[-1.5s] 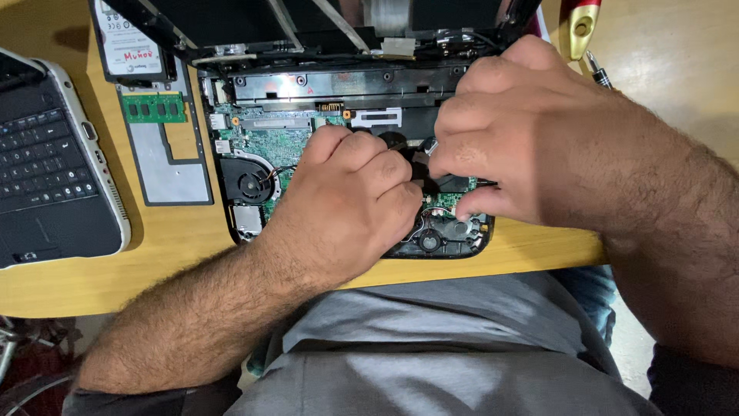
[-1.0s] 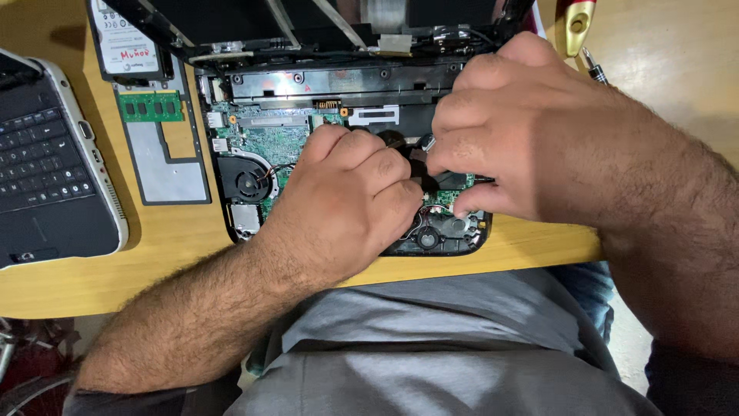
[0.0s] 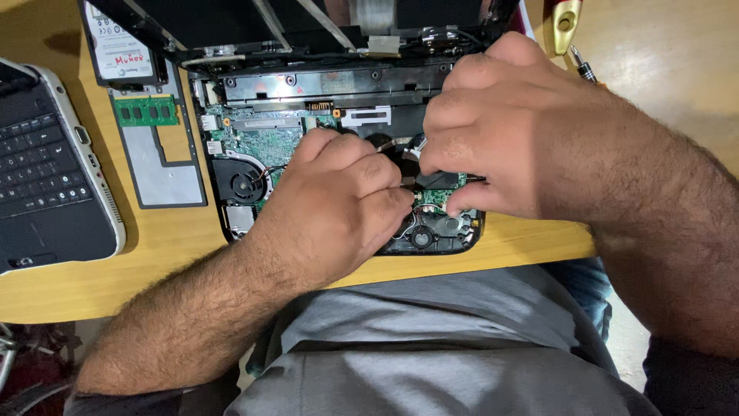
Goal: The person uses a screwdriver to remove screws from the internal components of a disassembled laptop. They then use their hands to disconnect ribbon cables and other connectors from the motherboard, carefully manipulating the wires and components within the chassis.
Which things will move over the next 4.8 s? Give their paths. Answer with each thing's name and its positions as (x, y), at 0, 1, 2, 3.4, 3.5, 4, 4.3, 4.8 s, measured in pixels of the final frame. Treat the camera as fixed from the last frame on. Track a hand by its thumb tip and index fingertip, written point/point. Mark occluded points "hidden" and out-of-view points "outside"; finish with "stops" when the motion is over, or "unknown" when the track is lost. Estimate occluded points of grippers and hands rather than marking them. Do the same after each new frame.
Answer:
black internal cable: (416, 185) (411, 196) hidden (385, 190) (383, 191) (381, 189) (383, 187) (388, 193)
left hand: (406, 188)/(401, 200) (417, 206)/(395, 209) (419, 198)/(400, 208) (364, 211)/(344, 193) (360, 203)/(341, 192) (362, 199)/(344, 188) (350, 207)/(347, 196) (363, 211)/(364, 182)
right hand: (448, 213)/(443, 172) (445, 201)/(451, 197) (455, 211)/(447, 183) (421, 220)/(406, 202) (410, 219)/(405, 201) (409, 190)/(385, 170) (406, 157)/(392, 162) (398, 171)/(394, 168)

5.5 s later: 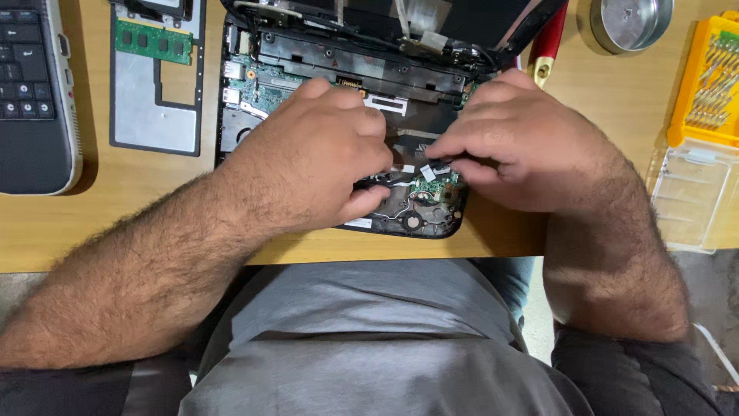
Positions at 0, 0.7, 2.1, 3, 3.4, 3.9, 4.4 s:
disassembled black laptop: (357, 99) (357, 99) (357, 99) (359, 90) (360, 94) (364, 87) (370, 79)
black internal cable: (416, 172) (437, 162) (424, 152) (424, 149) (413, 147) (408, 140) (401, 137)
left hand: (382, 196)/(369, 170) (421, 166)/(413, 158) (404, 149)/(421, 137) (412, 144)/(416, 141) (387, 147)/(411, 136) (382, 146)/(405, 129) (391, 153)/(406, 127)
right hand: (461, 154)/(430, 154) (445, 162)/(459, 159) (429, 201)/(431, 171) (423, 203)/(429, 176) (430, 171)/(420, 162) (432, 176)/(416, 164) (430, 169)/(426, 170)

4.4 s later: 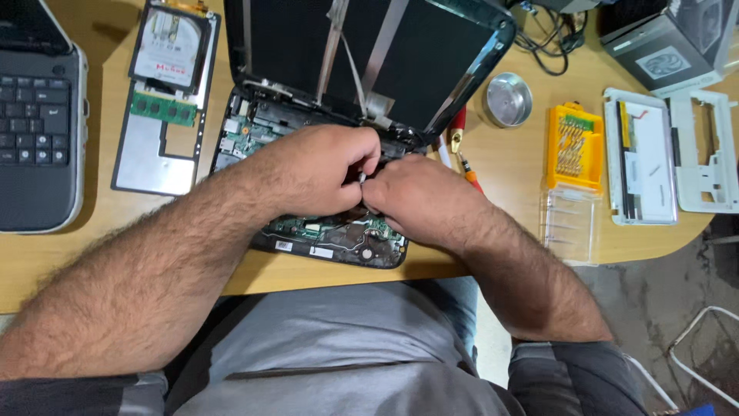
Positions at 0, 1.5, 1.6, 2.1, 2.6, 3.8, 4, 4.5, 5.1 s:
black internal cable: (364, 183) (370, 199) (370, 199) (376, 192) (377, 193) (369, 191) (373, 191) (382, 182) (381, 188)
left hand: (358, 192)/(368, 173) (331, 240)/(334, 218) (334, 237)/(335, 216) (359, 210)/(356, 196) (363, 200)/(363, 190) (343, 214)/(339, 199) (354, 215)/(342, 205) (368, 203)/(358, 190) (366, 196)/(369, 183)
right hand: (386, 208)/(383, 208) (377, 215)/(387, 205) (375, 211)/(390, 205) (381, 186)/(404, 193) (375, 198)/(387, 187) (383, 216)/(391, 192) (378, 207)/(385, 199) (384, 181)/(392, 180) (395, 186)/(398, 184)

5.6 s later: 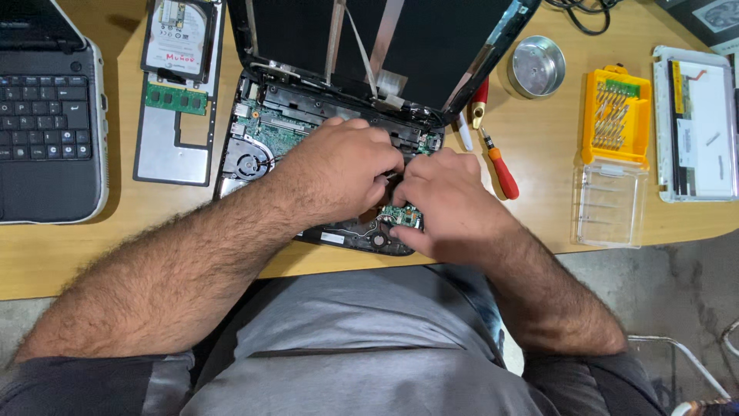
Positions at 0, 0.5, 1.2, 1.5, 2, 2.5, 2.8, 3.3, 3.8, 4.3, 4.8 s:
red and orange screwdriver: (497, 161) (497, 161) (497, 161) (497, 161) (497, 161) (497, 161) (497, 161) (496, 161) (517, 173) (460, 150) (449, 143)
black internal cable: (394, 181) (394, 189) (403, 205) (402, 210) (406, 210) (404, 208) (402, 209) hidden hidden hidden hidden
left hand: (384, 183)/(385, 175) (387, 183)/(394, 184) (398, 194)/(399, 199) (397, 193)/(401, 198) (395, 193)/(395, 198) (404, 187)/(400, 185) (398, 188)/(402, 195) (375, 185)/(393, 180) (376, 188)/(384, 185) (374, 184)/(387, 177) (379, 179)/(389, 174)
right hand: (397, 230)/(404, 210) (399, 218)/(402, 201) (412, 225)/(416, 208) (412, 221)/(416, 209) (410, 221)/(418, 209) (411, 221)/(420, 209) (422, 219)/(431, 207) (501, 192)/(501, 163) (538, 180)/(561, 161) (471, 153)/(484, 124) (459, 143)/(467, 117)

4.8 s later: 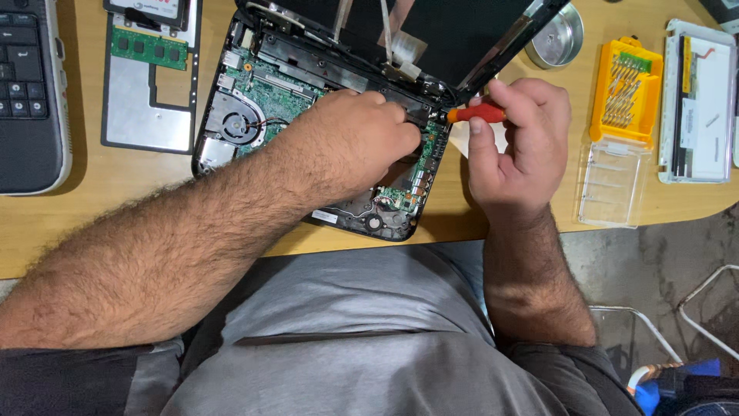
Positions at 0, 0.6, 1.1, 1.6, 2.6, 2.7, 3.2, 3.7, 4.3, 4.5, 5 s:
right hand: (480, 114)/(492, 85) (472, 106)/(470, 76) (496, 95)/(487, 83) (503, 90)/(500, 66) (477, 103)/(490, 80) (499, 97)/(496, 72) (470, 112)/(492, 73) (482, 100)/(496, 71) (475, 99)/(485, 80) (495, 104)/(493, 76) (475, 98)/(491, 60)

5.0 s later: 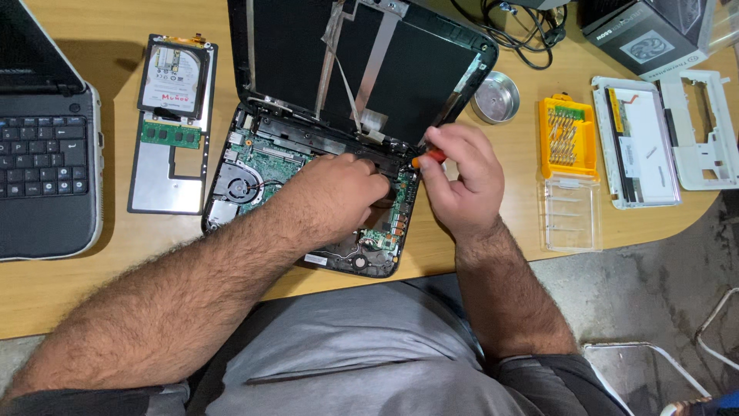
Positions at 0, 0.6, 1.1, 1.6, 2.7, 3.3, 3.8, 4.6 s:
right hand: (426, 152)/(432, 124) (429, 151)/(435, 126) (428, 152)/(430, 130) (426, 154)/(428, 134) (423, 159)/(419, 138) (427, 157)/(423, 135) (427, 160)/(420, 140) (432, 160)/(429, 148)

